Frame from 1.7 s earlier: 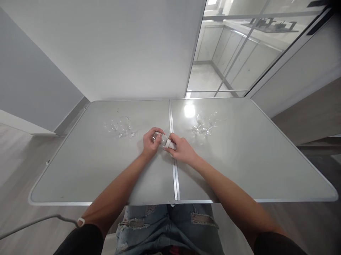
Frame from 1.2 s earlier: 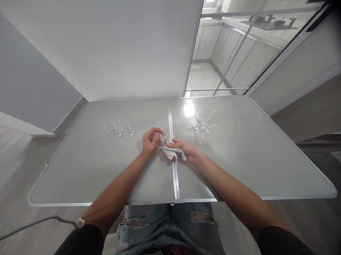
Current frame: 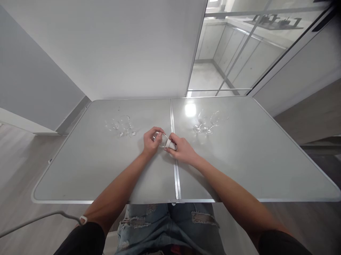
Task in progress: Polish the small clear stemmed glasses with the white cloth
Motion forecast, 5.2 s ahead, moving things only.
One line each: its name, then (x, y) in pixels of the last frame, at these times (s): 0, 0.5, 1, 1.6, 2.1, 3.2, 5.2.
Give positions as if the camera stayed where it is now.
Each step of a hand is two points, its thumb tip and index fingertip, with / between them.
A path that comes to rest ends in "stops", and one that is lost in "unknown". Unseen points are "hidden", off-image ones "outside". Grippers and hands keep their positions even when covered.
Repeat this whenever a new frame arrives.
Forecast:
white cloth: (171, 145) (171, 144) (175, 146) (178, 135) (179, 136) (179, 134) hidden
left hand: (162, 133)/(164, 134) (162, 133)/(164, 133) (160, 131)/(162, 132) (162, 134)/(157, 130) (164, 136)/(160, 131) (160, 134)/(157, 130) (157, 130)/(154, 128)
right hand: (166, 149)/(169, 145) (166, 148)/(170, 144) (175, 134)/(176, 138) (182, 129)/(178, 128) (184, 130)/(183, 131) (183, 130)/(183, 131) unknown

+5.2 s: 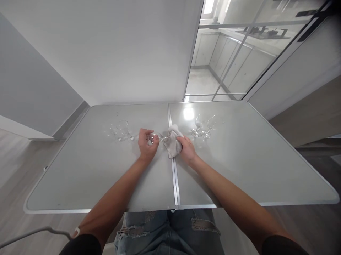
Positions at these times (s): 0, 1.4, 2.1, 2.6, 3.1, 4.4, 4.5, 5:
white cloth: hidden (175, 151) (241, 141) (226, 146) (223, 146) (224, 152) (225, 153) (226, 155)
small clear stemmed glass: (162, 140) (167, 144) (274, 118) (227, 128) (225, 127) (222, 130) stops
left hand: (155, 134)/(152, 133) (171, 153)/(165, 139) (164, 144)/(166, 140) (165, 143)/(167, 141) (165, 142)/(167, 141) (133, 129)/(132, 125) (131, 128)/(129, 123) (137, 127)/(120, 121)

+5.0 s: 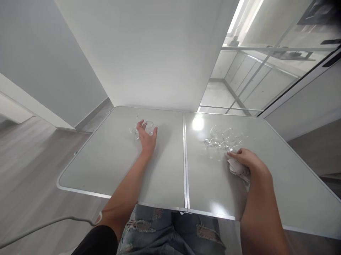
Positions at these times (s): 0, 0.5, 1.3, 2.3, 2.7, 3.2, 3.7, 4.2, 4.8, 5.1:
white cloth: (238, 169) (242, 173) (182, 143) (190, 139) (185, 140) (186, 144) (185, 142) (185, 142) (184, 141) (188, 143)
small clear stemmed glass: (149, 130) (155, 129) (172, 138) (167, 132) (177, 140) (179, 139) (177, 140) (177, 141) stops
left hand: (157, 128)/(143, 121) (161, 132)/(156, 131) (178, 141)/(176, 138) (172, 136)/(167, 130) (178, 144)/(175, 135) (179, 144)/(174, 139) (178, 145)/(170, 143) stops
right hand: (227, 154)/(236, 158) (231, 162)/(238, 161) (185, 139)/(185, 133) (197, 132)/(196, 135) (189, 137)/(190, 136) (191, 136)/(190, 129) (190, 142)/(189, 135) (190, 145)/(188, 134) (190, 145)/(186, 135) (194, 143)/(193, 133)

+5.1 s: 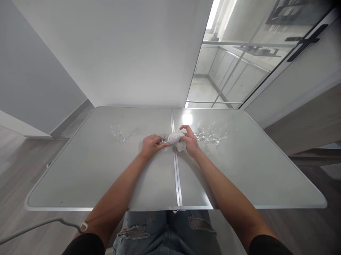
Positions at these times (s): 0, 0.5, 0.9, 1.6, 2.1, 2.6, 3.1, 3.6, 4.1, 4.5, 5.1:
right hand: (182, 140)/(181, 130) (179, 145)/(172, 132) (183, 143)/(176, 131) (181, 145)/(171, 130) (179, 144)/(169, 132) (177, 143)/(171, 128) (181, 144)/(173, 130) (178, 143)/(171, 129) (178, 143)/(174, 125) (186, 138)/(185, 123) (183, 132)/(176, 132)

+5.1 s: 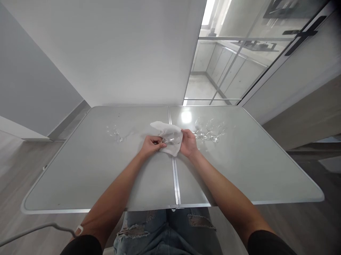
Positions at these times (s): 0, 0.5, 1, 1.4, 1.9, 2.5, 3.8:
white cloth: (168, 137) (168, 138) (169, 140) (168, 138) (172, 128) (164, 136) (172, 145)
small clear stemmed glass: (168, 140) (167, 138) (171, 148) (165, 137) (160, 134) (164, 142) (170, 147)
left hand: (167, 145)/(159, 149) (166, 143)/(160, 147) (168, 149)/(163, 151) (162, 137)/(161, 143) (156, 132)/(160, 142) (167, 148)/(159, 149) (170, 150)/(163, 151)
right hand: (181, 130)/(173, 130) (176, 129)/(168, 132) (178, 130)/(176, 136) (179, 128)/(174, 132) (169, 142)/(167, 142) (169, 137)/(170, 141) (178, 131)/(177, 137)

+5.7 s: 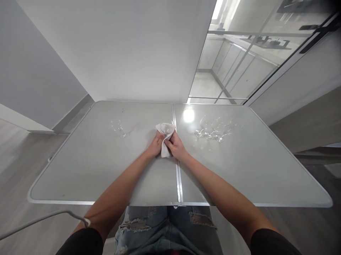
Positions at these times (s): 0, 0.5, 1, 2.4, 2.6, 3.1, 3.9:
white cloth: (165, 139) (168, 141) (168, 146) (165, 144) (170, 148) (165, 142) (170, 147)
small clear stemmed glass: (166, 132) (169, 132) (165, 129) (160, 130) stops
left hand: (163, 133)/(168, 130) (165, 133)/(166, 127) (161, 129)/(165, 123) (157, 129)/(164, 127) stops
right hand: (164, 139)/(164, 128) (168, 135)/(169, 135) (166, 139)/(166, 141) (164, 139)/(166, 141) (165, 138)/(166, 142) (165, 139)/(166, 140) (165, 139)/(166, 144)

